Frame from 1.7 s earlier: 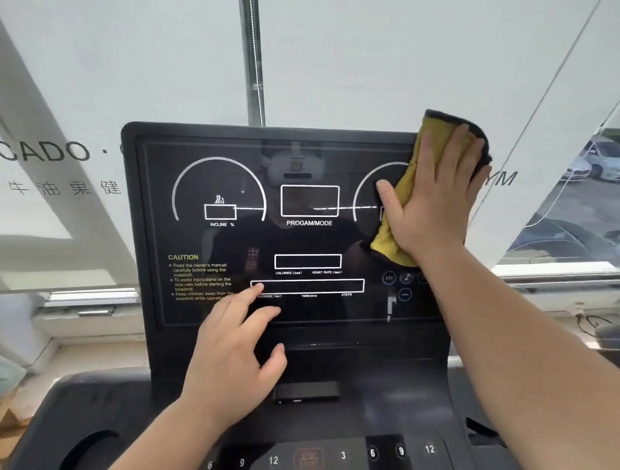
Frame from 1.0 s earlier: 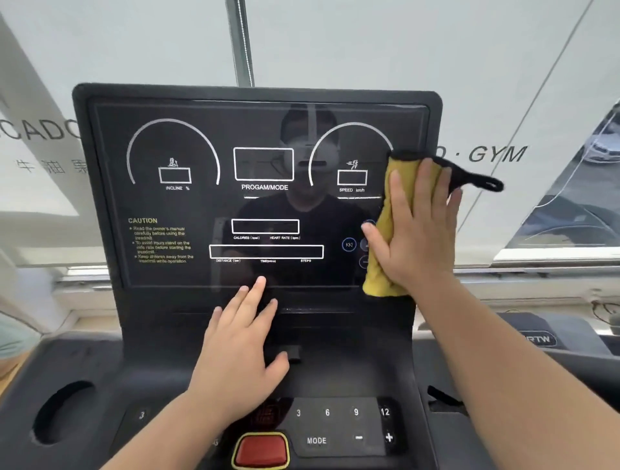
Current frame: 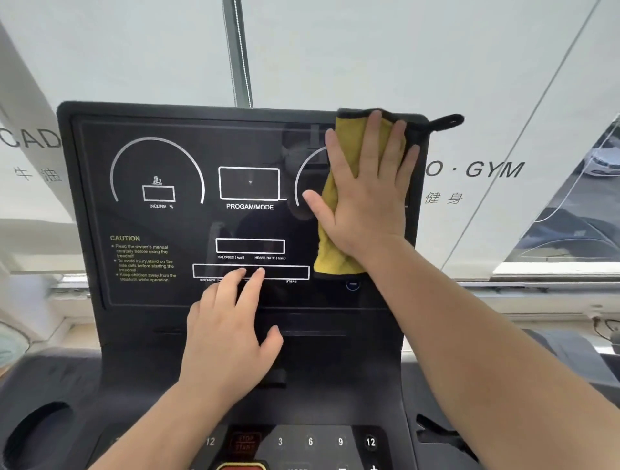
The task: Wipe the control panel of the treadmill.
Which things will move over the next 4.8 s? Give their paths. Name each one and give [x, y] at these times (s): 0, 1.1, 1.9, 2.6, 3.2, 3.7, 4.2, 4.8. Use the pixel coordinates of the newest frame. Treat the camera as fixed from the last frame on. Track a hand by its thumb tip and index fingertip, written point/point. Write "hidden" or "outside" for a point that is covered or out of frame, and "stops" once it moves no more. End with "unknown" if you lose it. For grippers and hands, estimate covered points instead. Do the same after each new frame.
yellow rag with black trim: [363, 189] [357, 314] [338, 393] [221, 393] [240, 387] [267, 391] [197, 403] [178, 424]
left hand: [275, 332]/[257, 276] [269, 360]/[253, 303] [206, 404]/[193, 342] [157, 415]/[153, 345] [127, 415]/[132, 348] [121, 421]/[133, 355] [65, 443]/[90, 393] [55, 451]/[94, 408]
right hand: [308, 189]/[338, 131] [317, 335]/[333, 281] [319, 390]/[334, 340] [196, 389]/[206, 332] [163, 376]/[208, 326] [249, 363]/[286, 329] [115, 435]/[149, 372] [109, 448]/[139, 390]

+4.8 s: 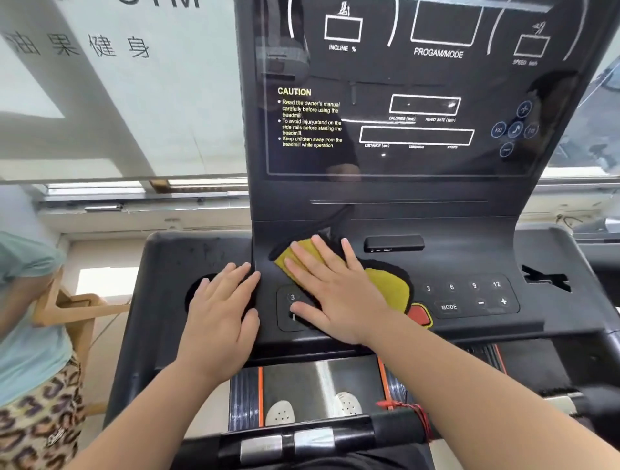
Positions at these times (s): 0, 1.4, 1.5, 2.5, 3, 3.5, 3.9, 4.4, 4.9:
yellow rag with black trim: [347, 281] [414, 304] [391, 304] [488, 294] [492, 304] [499, 308] [532, 312] [534, 275] [534, 202]
left hand: [250, 307]/[254, 277] [298, 307]/[294, 280] [297, 304]/[294, 278] [407, 293]/[392, 271] [455, 287]/[441, 266] [459, 268]/[476, 271] [493, 262]/[533, 264] [519, 196]/[503, 219] [528, 143]/[518, 147]
right hand: [294, 302]/[291, 260] [357, 312]/[367, 264] [328, 336]/[329, 280] [465, 320]/[448, 277] [488, 294]/[464, 273] [489, 264]/[478, 237] [550, 249]/[512, 267] [547, 260]/[567, 266] [577, 150]/[582, 148]

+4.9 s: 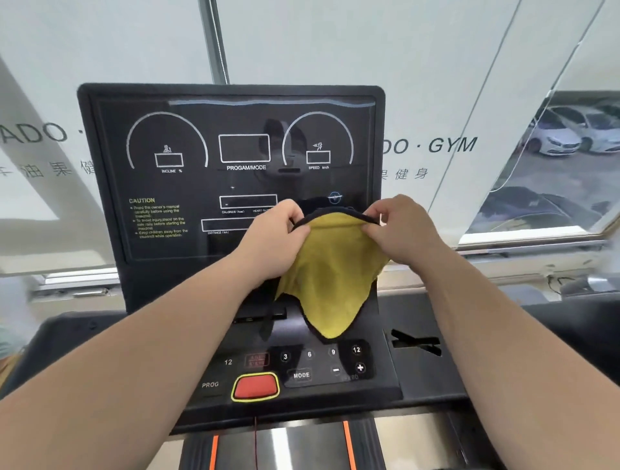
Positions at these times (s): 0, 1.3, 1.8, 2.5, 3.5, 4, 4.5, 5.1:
yellow rag with black trim: [332, 269] [350, 211] [311, 151] [312, 150] [218, 146] [275, 163] [148, 142] [159, 123]
left hand: [306, 225]/[301, 228] [254, 141]/[233, 106] [246, 135]/[233, 105] [204, 142]/[190, 104] [130, 169]/[120, 140] [121, 189]/[123, 168] [108, 217]/[114, 196] [51, 199]/[82, 178]
right hand: [366, 225]/[362, 225] [308, 236]/[311, 182] [266, 167]/[292, 101] [262, 160]/[294, 90] [166, 137]/[200, 74] [237, 142]/[293, 99] [99, 123]/[119, 75] [85, 117]/[131, 79]

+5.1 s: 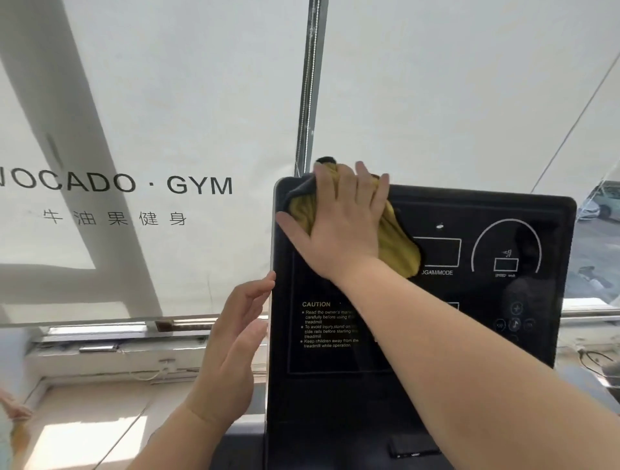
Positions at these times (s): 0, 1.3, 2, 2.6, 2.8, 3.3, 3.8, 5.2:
yellow rag with black trim: [354, 221] [349, 335] [332, 390] [387, 437] [375, 431] [478, 446] [494, 439] outside
left hand: [265, 320]/[280, 285] [277, 439]/[281, 422] [294, 458]/[282, 410] outside/[299, 418] outside/[326, 429] outside/[356, 426] outside/[406, 433] outside
right hand: [281, 211]/[320, 170] [308, 371]/[299, 314] [285, 423]/[286, 361] [331, 453]/[346, 384] [331, 454]/[338, 388] [458, 413]/[493, 378] [479, 410]/[519, 384] outside/[521, 437]

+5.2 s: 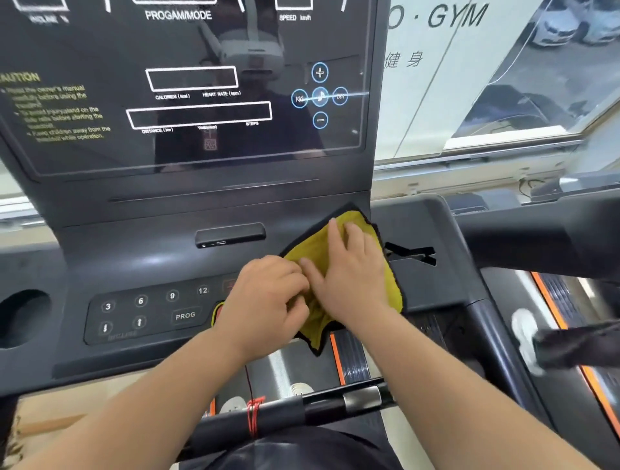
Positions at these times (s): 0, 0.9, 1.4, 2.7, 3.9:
yellow rag with black trim: [337, 276] [321, 303] [301, 293] [184, 324] [204, 322]
left hand: [297, 299]/[298, 300] [211, 298]/[207, 277] [147, 306]/[146, 284] [34, 319]/[67, 291] [40, 346]/[74, 313]
right hand: [307, 256]/[337, 222] [265, 347]/[277, 284] [230, 299]/[258, 254] [79, 355]/[129, 292] [138, 323]/[191, 267]

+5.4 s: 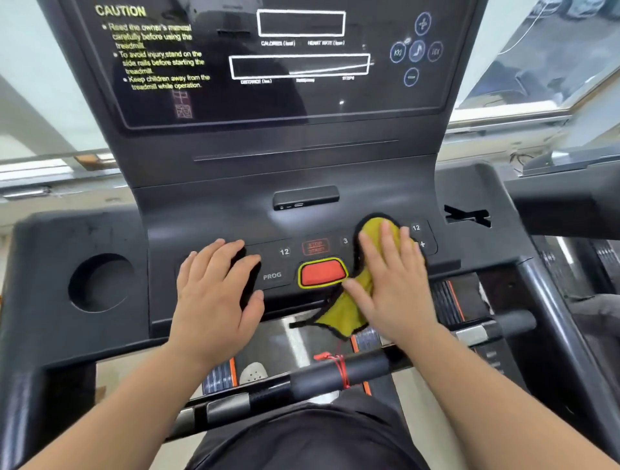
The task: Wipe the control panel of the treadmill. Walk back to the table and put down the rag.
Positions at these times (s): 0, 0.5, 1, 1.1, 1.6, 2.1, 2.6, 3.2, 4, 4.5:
yellow rag with black trim: [373, 276] [408, 267] [409, 270] [415, 272] [452, 301] [557, 451] outside outside hidden hidden
left hand: [256, 291]/[253, 264] [365, 291]/[346, 268] [382, 278]/[380, 276] [384, 277]/[383, 274] [409, 264]/[425, 257] [519, 377]/[557, 388] outside outside unknown
right hand: [345, 276]/[362, 238] [377, 277]/[373, 235] [438, 284]/[453, 278] [446, 277]/[462, 277] [483, 339]/[493, 269] outside outside unknown

